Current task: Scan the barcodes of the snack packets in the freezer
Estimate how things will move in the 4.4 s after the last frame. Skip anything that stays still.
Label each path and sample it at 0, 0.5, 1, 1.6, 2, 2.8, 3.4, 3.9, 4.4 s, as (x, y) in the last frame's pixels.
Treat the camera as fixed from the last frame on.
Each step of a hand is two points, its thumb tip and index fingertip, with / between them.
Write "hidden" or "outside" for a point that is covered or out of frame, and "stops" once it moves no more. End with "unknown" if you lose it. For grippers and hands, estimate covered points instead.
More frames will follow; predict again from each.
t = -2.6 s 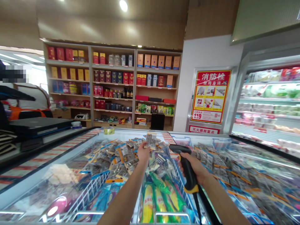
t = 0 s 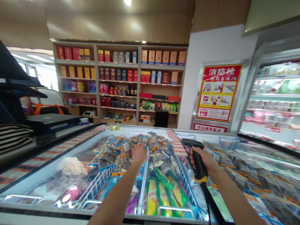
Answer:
black and yellow barcode scanner: (197, 161) (197, 163) (189, 164) (209, 164) (251, 170) (222, 167) (203, 163) (200, 163) (202, 171)
clear snack packet with blue top: hidden (138, 142) (155, 137) (170, 139) (206, 145) hidden hidden hidden hidden
clear packet of dark snacks: hidden hidden hidden hidden hidden hidden (150, 142) (155, 142) (161, 141)
left hand: (144, 149)/(143, 146) (144, 146)/(144, 142) (150, 144)/(153, 138) (166, 146)/(169, 140) (201, 153)/(205, 147) (156, 148)/(155, 143) (152, 142)/(152, 145) unknown
right hand: (192, 148)/(191, 154) (190, 150)/(189, 156) (182, 150)/(181, 156) (203, 151)/(202, 157) (242, 156)/(242, 160) (216, 154)/(217, 161) (199, 149)/(196, 155) (196, 150)/(195, 154) (195, 154)/(192, 160)

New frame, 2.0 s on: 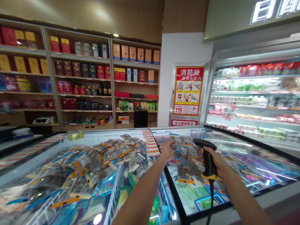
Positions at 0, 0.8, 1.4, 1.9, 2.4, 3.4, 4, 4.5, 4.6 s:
black and yellow barcode scanner: (209, 160) (187, 164) (169, 164) (166, 165) (167, 173) (182, 164) (221, 167) (200, 163) (185, 163)
clear packet of dark snacks: hidden hidden (118, 150) (124, 148) (130, 146) (141, 146) (179, 148) hidden hidden
left hand: (171, 151)/(175, 144) (126, 154)/(126, 149) (120, 149)/(121, 152) unknown
right hand: (202, 149)/(202, 153) (181, 152)/(182, 158) (165, 150)/(163, 156) (163, 151)/(162, 156) (161, 156)/(159, 163) (177, 151)/(177, 159) (213, 157)/(215, 160) (193, 153)/(194, 156) (180, 152)/(180, 157)

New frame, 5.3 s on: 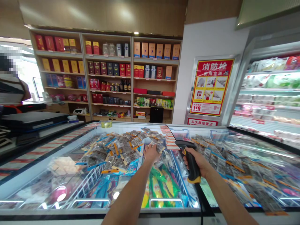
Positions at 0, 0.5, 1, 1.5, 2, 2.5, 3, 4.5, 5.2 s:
black and yellow barcode scanner: (191, 162) (191, 164) (193, 166) (222, 163) (218, 163) (196, 161) (189, 166) (237, 167) (194, 159)
clear packet of dark snacks: (157, 148) (159, 148) (156, 138) (182, 144) hidden hidden hidden hidden hidden
clear packet of dark snacks: hidden hidden hidden hidden hidden (152, 143) (159, 149) (190, 149) hidden
left hand: (160, 155)/(157, 146) (159, 152)/(157, 143) (155, 143)/(156, 133) (179, 149)/(180, 140) (173, 149)/(172, 142) (157, 149)/(157, 148) (160, 157)/(157, 146) (196, 161)/(194, 150) (137, 152)/(137, 146)
right hand: (185, 149)/(184, 153) (184, 151)/(183, 156) (186, 152)/(184, 158) (214, 150)/(215, 156) (211, 150)/(210, 155) (190, 148)/(189, 153) (182, 152)/(182, 158) (228, 154)/(230, 159) (188, 148)/(187, 153)

